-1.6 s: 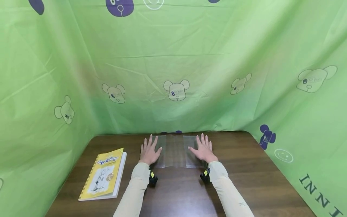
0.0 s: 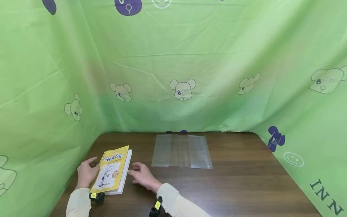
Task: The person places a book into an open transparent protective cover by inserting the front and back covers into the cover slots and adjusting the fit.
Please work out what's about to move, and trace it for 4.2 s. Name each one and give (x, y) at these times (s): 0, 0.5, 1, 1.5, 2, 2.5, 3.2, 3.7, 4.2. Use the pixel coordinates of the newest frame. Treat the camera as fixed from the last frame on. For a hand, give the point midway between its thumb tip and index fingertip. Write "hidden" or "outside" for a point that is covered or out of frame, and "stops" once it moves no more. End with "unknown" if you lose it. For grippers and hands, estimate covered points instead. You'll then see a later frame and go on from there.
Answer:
yellow paperback book: (112, 171) (112, 171) (112, 171) (111, 169) (110, 164) (115, 161) (129, 155) (146, 150) (160, 145)
left hand: (100, 162) (98, 166) (98, 165) (98, 163) (94, 156) (99, 153) (115, 149) (132, 143) (148, 141)
right hand: (133, 170) (123, 177) (122, 178) (123, 177) (123, 172) (129, 168) (145, 158) (161, 153) (175, 149)

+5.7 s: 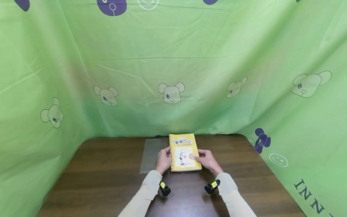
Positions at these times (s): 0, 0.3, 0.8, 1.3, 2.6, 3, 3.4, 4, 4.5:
left hand: (174, 150) (175, 152) (176, 154) (176, 154) (176, 156) (162, 153) (156, 158) stops
right hand: (198, 156) (199, 157) (198, 159) (199, 160) (194, 146) (176, 144) (165, 152) (164, 158) (166, 160)

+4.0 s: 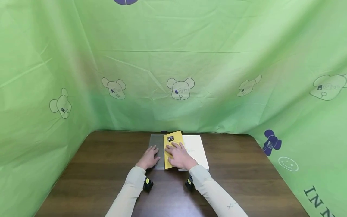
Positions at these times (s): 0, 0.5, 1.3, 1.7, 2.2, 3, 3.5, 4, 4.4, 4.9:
yellow paperback book: (185, 151) (185, 151) (186, 151) (185, 151) (185, 151) (182, 151) (181, 151) stops
right hand: (170, 154) (171, 157) (172, 156) (170, 156) (169, 156) (166, 155) (166, 153) (177, 150) (179, 154) (177, 155)

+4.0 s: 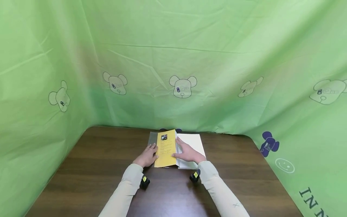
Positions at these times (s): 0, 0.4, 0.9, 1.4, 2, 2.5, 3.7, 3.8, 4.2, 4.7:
right hand: (176, 148) (178, 152) (177, 153) (176, 153) (173, 153) (171, 155) (201, 154) (201, 154) (201, 154) (201, 142)

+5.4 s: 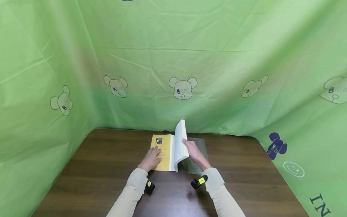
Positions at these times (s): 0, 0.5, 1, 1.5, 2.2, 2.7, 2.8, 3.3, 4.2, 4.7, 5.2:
yellow paperback book: (172, 151) (171, 150) (166, 148) (166, 147) (166, 148) (167, 148) (167, 148) (168, 149) (168, 150) (169, 150) (166, 151)
left hand: (165, 155) (161, 150) (161, 137) (160, 135) (160, 137) (157, 138) (157, 139) (155, 144) (155, 148) (174, 142) (179, 139)
right hand: (185, 143) (180, 145) (177, 145) (176, 145) (177, 145) (179, 144) (179, 144) (181, 146) (185, 146) (183, 144) (183, 148)

